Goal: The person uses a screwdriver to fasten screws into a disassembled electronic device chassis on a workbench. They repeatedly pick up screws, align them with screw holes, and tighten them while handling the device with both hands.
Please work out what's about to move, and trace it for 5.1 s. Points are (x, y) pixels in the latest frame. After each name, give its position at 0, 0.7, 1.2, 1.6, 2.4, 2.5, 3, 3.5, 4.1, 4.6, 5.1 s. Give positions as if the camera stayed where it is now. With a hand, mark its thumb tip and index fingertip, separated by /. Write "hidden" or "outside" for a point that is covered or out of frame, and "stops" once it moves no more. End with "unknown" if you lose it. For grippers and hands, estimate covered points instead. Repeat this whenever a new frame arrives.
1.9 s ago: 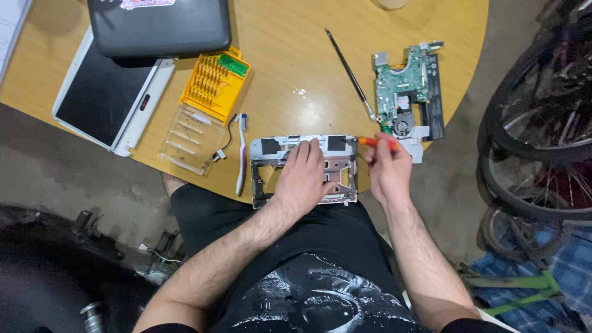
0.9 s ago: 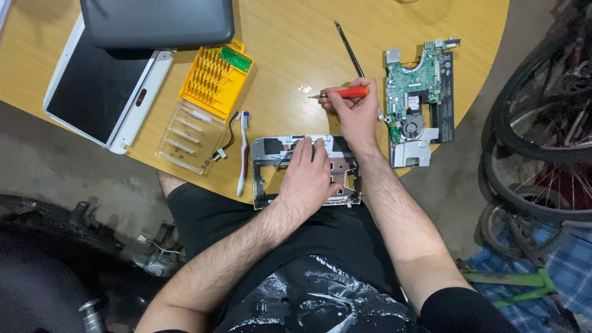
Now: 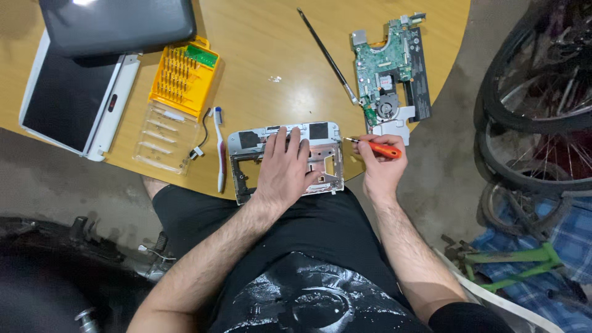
orange-handled screwdriver: (378, 148) (385, 150) (368, 151) stops
tiny metal screw: (347, 139) (357, 141) (335, 142) (335, 142) (336, 141) (336, 141) (336, 141) (336, 141) hidden hidden hidden
left hand: (319, 172)/(304, 143) (322, 173)/(308, 145) (338, 174)/(331, 148) (335, 170)/(331, 146) (335, 170)/(331, 147) (335, 170)/(332, 146) (335, 169)/(333, 146) (337, 166)/(332, 146) (337, 143)/(335, 138) stops

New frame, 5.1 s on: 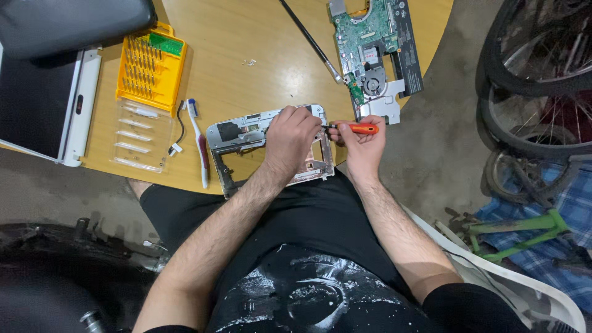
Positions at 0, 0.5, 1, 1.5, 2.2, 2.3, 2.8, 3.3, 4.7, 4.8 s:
left hand: (321, 124)/(318, 123) (321, 126)/(318, 123) (319, 133)/(316, 132) (320, 133)/(317, 131) (321, 138)/(320, 128) (321, 137)/(320, 127) (321, 138)/(321, 128) (321, 138)/(320, 127) (324, 146)/(320, 126) (325, 145)/(320, 126)
right hand: (343, 125)/(361, 121) (345, 124)/(363, 121) (342, 125)/(361, 123) (342, 124)/(362, 122) (342, 126)/(362, 123) (342, 127)/(362, 123) (342, 125)/(361, 121) (344, 123)/(365, 119) (335, 126)/(357, 123) (332, 128)/(349, 126)

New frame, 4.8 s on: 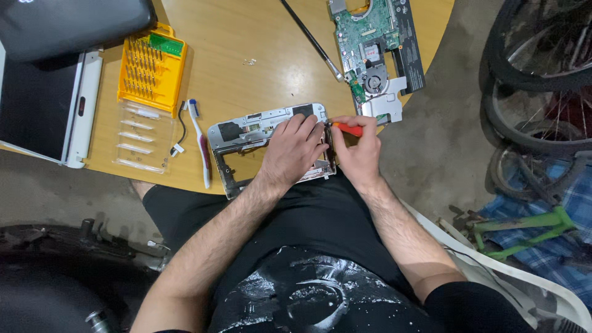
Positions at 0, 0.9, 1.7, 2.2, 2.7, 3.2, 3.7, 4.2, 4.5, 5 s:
orange-handled screwdriver: (348, 129) (333, 121) (331, 119) (330, 116) hidden hidden hidden hidden hidden hidden
right hand: (333, 127)/(350, 125) (336, 123)/(346, 122) (333, 123)/(334, 118) (332, 122)/(332, 112) (331, 124)/(326, 113) (336, 125)/(327, 117) (333, 121)/(326, 112) stops

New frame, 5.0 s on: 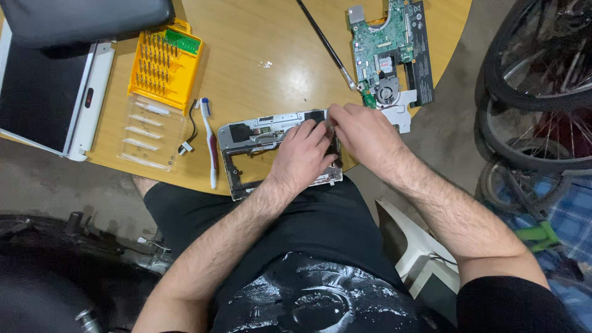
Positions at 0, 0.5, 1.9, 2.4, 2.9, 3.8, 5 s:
right hand: (340, 129)/(333, 119) (345, 130)/(343, 128) (343, 130)/(346, 130) (343, 131)/(344, 132) (351, 127)/(350, 126) (343, 135)/(354, 133) (345, 132)/(348, 128)

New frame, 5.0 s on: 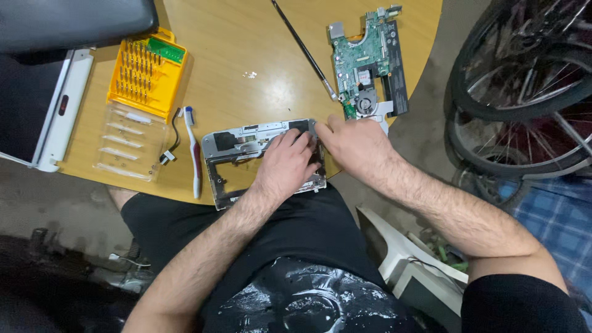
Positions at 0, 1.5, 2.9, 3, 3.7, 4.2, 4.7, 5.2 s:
orange-handled screwdriver: hidden (325, 135) (354, 130) (366, 123) (307, 77) (298, 68) stops
left hand: (315, 165)/(310, 147) (316, 166)/(309, 151) (324, 166)/(317, 140) (325, 167)/(318, 140) (247, 185)/(242, 191) (248, 177)/(241, 184) stops
right hand: (329, 140)/(332, 136) (339, 134)/(339, 133) (344, 135)/(350, 124) (352, 124)/(357, 113) (303, 76)/(315, 66) (293, 66)/(305, 57) (290, 66)/(301, 57) (294, 69)/(304, 61)

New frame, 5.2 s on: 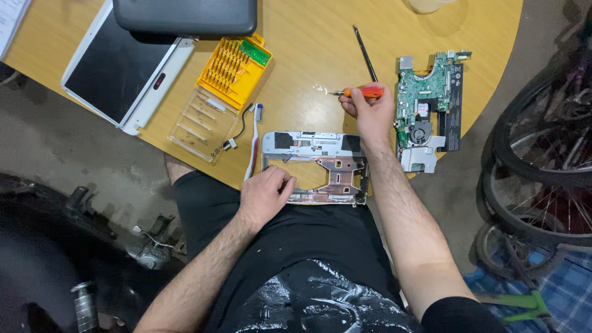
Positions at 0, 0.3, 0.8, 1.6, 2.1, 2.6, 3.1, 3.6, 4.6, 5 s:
orange-handled screwdriver: (361, 92) (362, 93) (364, 94) (360, 98) (360, 96) (361, 101) (357, 148) (355, 157) (360, 161) (361, 157)
tiny metal screw: hidden (330, 93) (331, 96) (325, 106) (326, 103) (323, 110) (319, 149) (318, 153) (328, 165) (328, 165)
left hand: (293, 179)/(287, 183) (294, 178)/(287, 184) (294, 179)/(287, 183) (325, 113)/(326, 103) (316, 102)/(311, 101) (310, 115)/(311, 112) (318, 161)/(318, 150) (316, 157)/(318, 150) (323, 168)/(323, 164) (324, 168)/(322, 164)
right hand: (356, 89)/(367, 84) (357, 89)/(368, 85) (358, 90)/(368, 86) (354, 95)/(362, 89) (354, 93)/(362, 87) (357, 97)/(367, 90) (346, 149)/(367, 141) (340, 158)/(365, 150) (339, 164)/(353, 153) (340, 158)/(357, 149)

